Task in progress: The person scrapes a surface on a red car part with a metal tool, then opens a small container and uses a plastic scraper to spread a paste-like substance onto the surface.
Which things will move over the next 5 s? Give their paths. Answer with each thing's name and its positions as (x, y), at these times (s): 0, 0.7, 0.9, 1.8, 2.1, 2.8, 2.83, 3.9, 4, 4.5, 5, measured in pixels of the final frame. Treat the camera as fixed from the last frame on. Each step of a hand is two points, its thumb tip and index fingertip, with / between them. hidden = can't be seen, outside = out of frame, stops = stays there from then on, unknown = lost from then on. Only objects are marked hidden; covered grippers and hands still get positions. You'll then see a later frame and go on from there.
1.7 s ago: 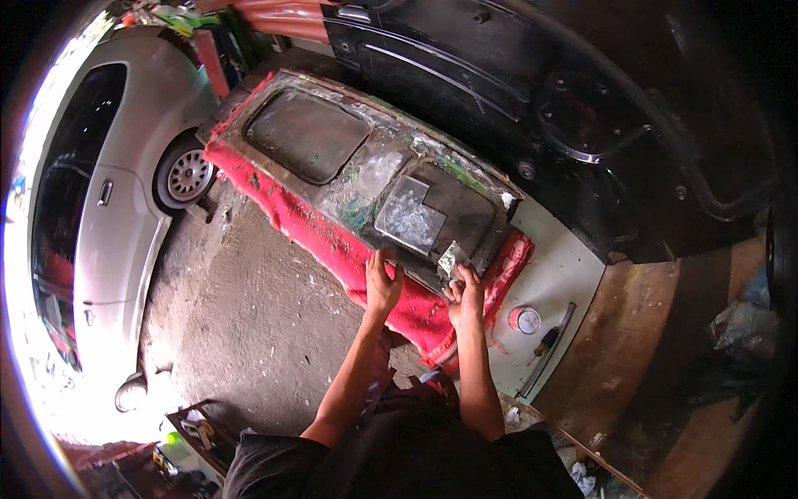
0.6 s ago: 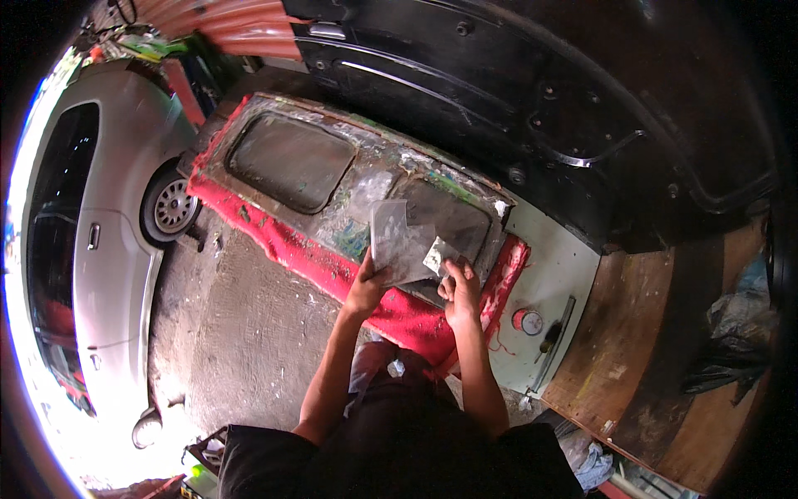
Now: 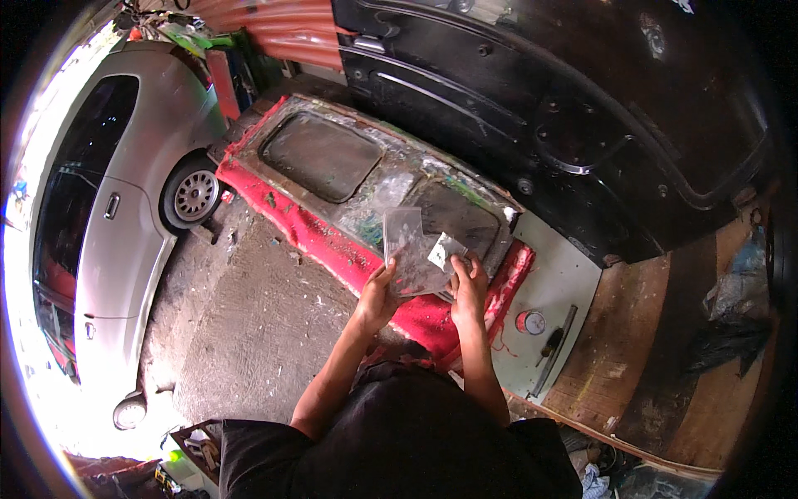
clear plastic mixing plate: (411, 256) (385, 239) (382, 234) (391, 225) (398, 230) (375, 226) (374, 227) (381, 244) (381, 245) (379, 249) (384, 258)
small flat metal scraper: (446, 252) (388, 267) (385, 265) (418, 237) (415, 239) (382, 262) (382, 262) (408, 246) (407, 244) (394, 261) (367, 265)
left hand: (392, 260)/(407, 252) (365, 246)/(378, 243) (361, 244)/(374, 238) (377, 251)/(381, 226) (381, 254)/(387, 237) (348, 243)/(364, 224) (347, 244)/(363, 224) (358, 261)/(373, 246) (356, 260)/(373, 245) (347, 257)/(368, 250) (348, 252)/(369, 253)
right hand: (455, 258)/(458, 252) (400, 279)/(394, 259) (399, 277)/(394, 260) (420, 242)/(426, 241) (409, 240)/(413, 239) (389, 274)/(388, 264) (388, 274)/(387, 264) (416, 250)/(419, 248) (414, 259)/(418, 253) (407, 266)/(411, 262) (385, 269)/(382, 262)

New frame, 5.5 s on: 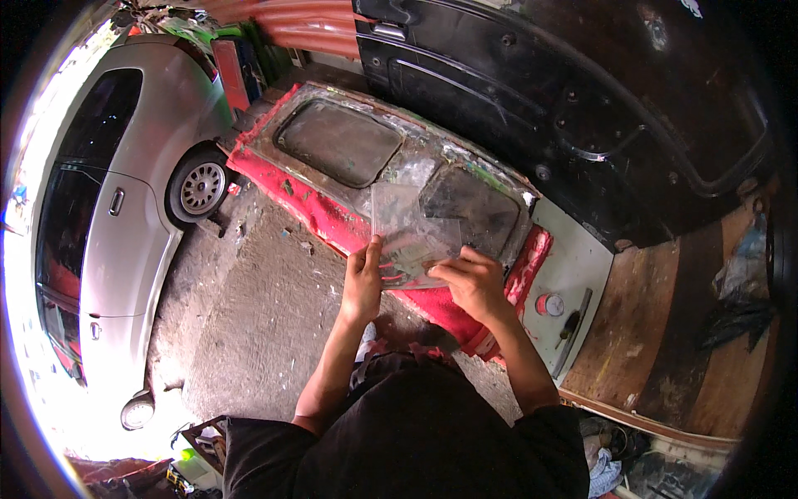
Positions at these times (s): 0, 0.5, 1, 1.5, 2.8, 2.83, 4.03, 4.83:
clear plastic mixing plate: (413, 240) (408, 233) (401, 223) (401, 231) (389, 224) (387, 223) (397, 203) (403, 208)
small flat metal scraper: (430, 266) (440, 250) (421, 244) (439, 227) (415, 269) (414, 269) (432, 250) (423, 239)
left hand: (369, 236)/(389, 241) (387, 244)/(401, 241) (398, 247)/(405, 243) (381, 247)/(394, 234) (351, 238)/(369, 224) (349, 237)/(367, 222) (360, 219)/(374, 203) (370, 223)/(385, 211)
right hand: (447, 271)/(438, 270) (445, 250)/(451, 248) (423, 250)/(424, 249) (441, 231)/(442, 231) (432, 277)/(429, 276) (435, 278)/(431, 277) (433, 240)/(438, 236) (429, 244)/(429, 237)

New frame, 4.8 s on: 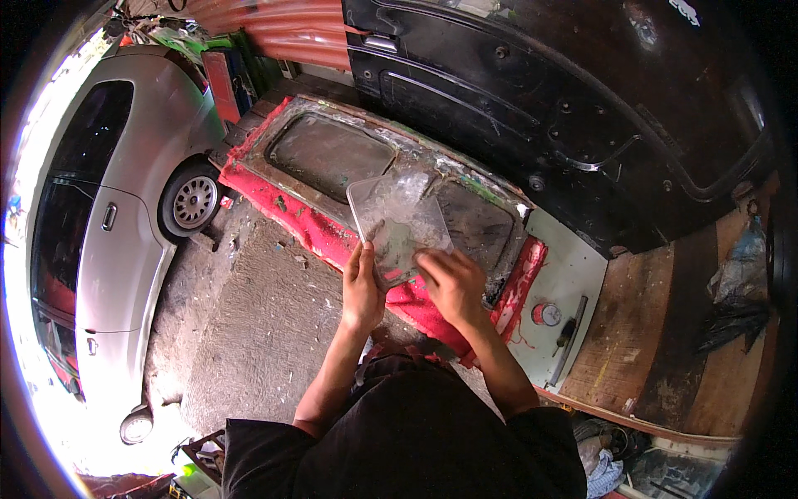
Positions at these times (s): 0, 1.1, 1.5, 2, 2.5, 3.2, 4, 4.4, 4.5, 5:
clear plastic mixing plate: (398, 228) (410, 237) (418, 241) (419, 243) (418, 242) (407, 232) stops
small flat metal scraper: (419, 259) (418, 252) (441, 226) (435, 241) (449, 236) (441, 251) (436, 253) stops
left hand: (365, 245)/(380, 231) (375, 249)/(391, 237) (378, 250)/(392, 240) (380, 252)/(391, 243) (377, 249)/(393, 238) (366, 246)/(382, 234) (364, 246)/(373, 229) stops
right hand: (425, 265)/(425, 257) (418, 254)/(424, 247) (450, 225)/(455, 225) (434, 242)/(441, 234) (451, 240)/(455, 235) (453, 250)/(457, 250) (442, 251)/(445, 252) (442, 259)/(446, 256) (443, 261)/(446, 257) (441, 266)/(444, 260)

